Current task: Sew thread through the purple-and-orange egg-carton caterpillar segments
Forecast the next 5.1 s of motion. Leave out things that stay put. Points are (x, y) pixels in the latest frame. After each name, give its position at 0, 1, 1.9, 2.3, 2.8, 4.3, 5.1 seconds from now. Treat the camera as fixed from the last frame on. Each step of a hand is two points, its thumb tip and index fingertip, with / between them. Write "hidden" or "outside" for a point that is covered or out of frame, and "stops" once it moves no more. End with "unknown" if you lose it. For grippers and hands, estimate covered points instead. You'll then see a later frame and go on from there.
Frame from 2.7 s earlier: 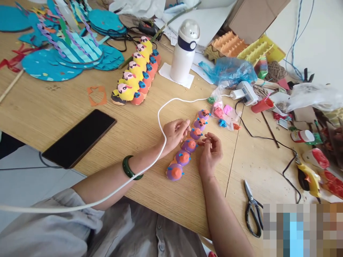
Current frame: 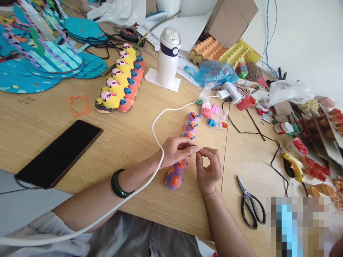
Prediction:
left hand: (202, 149)/(195, 152) (200, 147)/(194, 150) (193, 132)/(191, 139) (193, 135)/(191, 141) (196, 144)/(195, 150) (194, 145)/(198, 147) (195, 153)/(201, 153)
right hand: (198, 153)/(198, 150) (196, 154)/(196, 154) (204, 147)/(198, 156) (203, 146)/(199, 149) (200, 147)/(196, 145) (198, 151)/(193, 147) (197, 153)/(197, 147)

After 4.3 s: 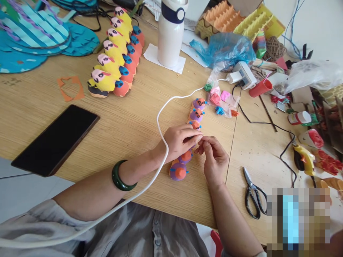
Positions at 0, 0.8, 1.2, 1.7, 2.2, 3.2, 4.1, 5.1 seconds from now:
left hand: (201, 135)/(205, 138) (202, 144)/(208, 144) (195, 131)/(201, 133) (191, 126)/(198, 127) (184, 111)/(190, 107) (205, 145)/(205, 143) (199, 131)/(202, 130) (203, 143)/(206, 139)
right hand: (205, 141)/(200, 138) (204, 144)/(204, 138) (213, 137)/(209, 144) (213, 135)/(209, 149) (210, 135)/(207, 147) (208, 138)/(205, 151) (212, 136)/(206, 144) (208, 138)/(203, 147)

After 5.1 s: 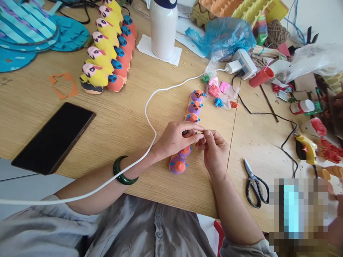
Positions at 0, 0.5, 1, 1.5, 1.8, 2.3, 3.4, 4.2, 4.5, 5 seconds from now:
left hand: (202, 136)/(205, 131) (201, 130)/(204, 127) (200, 129)/(204, 127) (200, 129)/(202, 129) (199, 130)/(204, 129) (198, 131)/(204, 130) (200, 128)/(203, 126) (201, 132)/(204, 130) stops
right hand: (207, 130)/(202, 140) (207, 130)/(203, 138) (208, 129)/(204, 138) (206, 129)/(200, 138) (202, 133)/(197, 133) (202, 134)/(197, 135) (206, 130)/(204, 135) (204, 131)/(200, 134) stops

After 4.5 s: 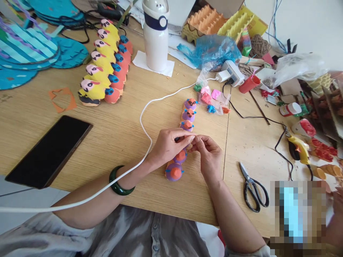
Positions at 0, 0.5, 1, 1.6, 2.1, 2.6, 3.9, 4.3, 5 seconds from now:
left hand: (194, 136)/(197, 137) (195, 136)/(196, 135) (193, 137)/(196, 135) (193, 138)/(197, 136) (194, 131)/(195, 137) (198, 135)/(193, 146) (186, 120)/(188, 129) (188, 122)/(190, 131) (196, 141)/(197, 140)
right hand: (195, 137)/(193, 140) (196, 136)/(194, 140) (197, 135)/(194, 141) (198, 135)/(193, 141) (200, 139)/(198, 131) (198, 140)/(195, 143) (201, 133)/(200, 144) (201, 133)/(198, 144) (199, 135)/(197, 148)

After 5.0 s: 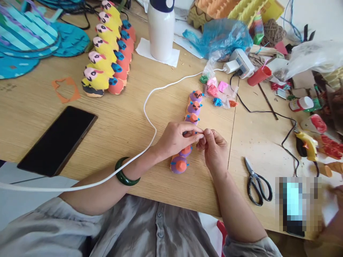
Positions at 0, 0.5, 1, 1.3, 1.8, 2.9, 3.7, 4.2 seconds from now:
left hand: (202, 135)/(203, 134) (199, 131)/(204, 129) (198, 128)/(201, 125) (200, 133)/(204, 132) (196, 129)/(203, 126) (199, 128)/(202, 125) (201, 127)/(202, 128) (201, 129)/(202, 130)
right hand: (207, 128)/(203, 143) (206, 128)/(204, 136) (209, 127)/(207, 138) (208, 128)/(203, 138) (207, 127)/(205, 135) (204, 129)/(201, 134) (202, 130)/(200, 135) (203, 129)/(199, 136)

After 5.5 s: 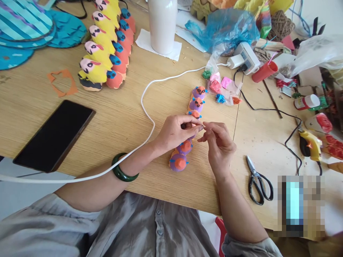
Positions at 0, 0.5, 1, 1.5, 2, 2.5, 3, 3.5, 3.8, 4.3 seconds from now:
thin black thread-like strand: (204, 126) (202, 125) (203, 128) (203, 129) (202, 126) (204, 126) (206, 127) (206, 129) (205, 129) (212, 128)
left hand: (203, 128)/(203, 127) (201, 127)/(202, 126) (202, 130)/(203, 130) (202, 129)/(202, 132) (205, 125)/(202, 129) (206, 126)/(202, 132) (202, 129)/(206, 125) (203, 129)/(207, 129) (201, 129)/(207, 128) (198, 122)/(204, 120)
right hand: (208, 130)/(203, 125) (203, 130)/(202, 126) (204, 129)/(204, 128) (203, 128)/(204, 129) (204, 128)/(203, 125) (202, 131)/(204, 127) (209, 125)/(208, 130) (209, 125)/(205, 134) (209, 126)/(203, 134) (212, 123)/(208, 133)

